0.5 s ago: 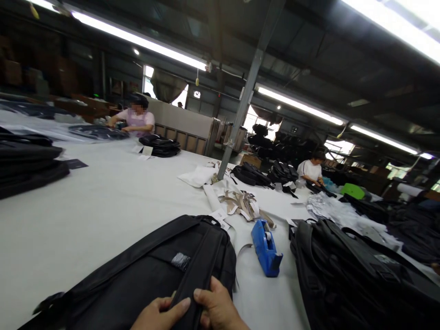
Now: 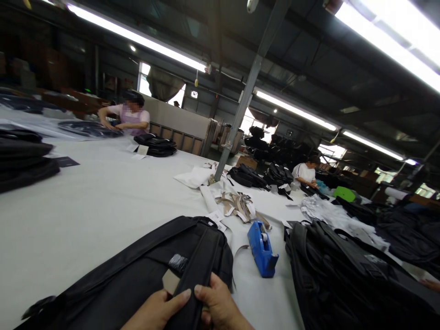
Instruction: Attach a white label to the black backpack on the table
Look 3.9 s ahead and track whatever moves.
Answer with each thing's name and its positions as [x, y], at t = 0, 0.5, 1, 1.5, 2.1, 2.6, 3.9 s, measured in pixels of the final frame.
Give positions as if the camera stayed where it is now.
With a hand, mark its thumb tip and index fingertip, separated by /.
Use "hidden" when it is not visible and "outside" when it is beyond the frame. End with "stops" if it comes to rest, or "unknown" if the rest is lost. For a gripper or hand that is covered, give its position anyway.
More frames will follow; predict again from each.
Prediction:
black backpack: [150, 282] [149, 283] [144, 285] [139, 292] [138, 291] [137, 287] [159, 276]
white paper label: hidden [179, 296] [179, 291] [176, 289] [181, 293] [183, 300] [189, 294]

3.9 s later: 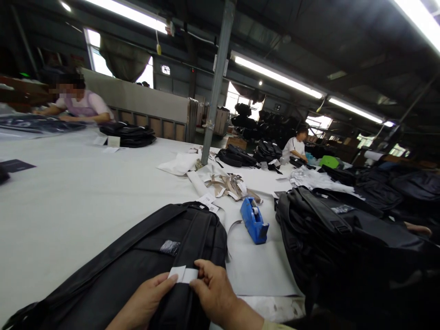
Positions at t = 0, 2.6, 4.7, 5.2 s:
black backpack: [148, 266] [156, 260] [164, 246] [153, 274]
white paper label: [183, 275] [185, 275] hidden [183, 287]
right hand: [193, 287]/[193, 265] [255, 244]/[255, 244] unknown

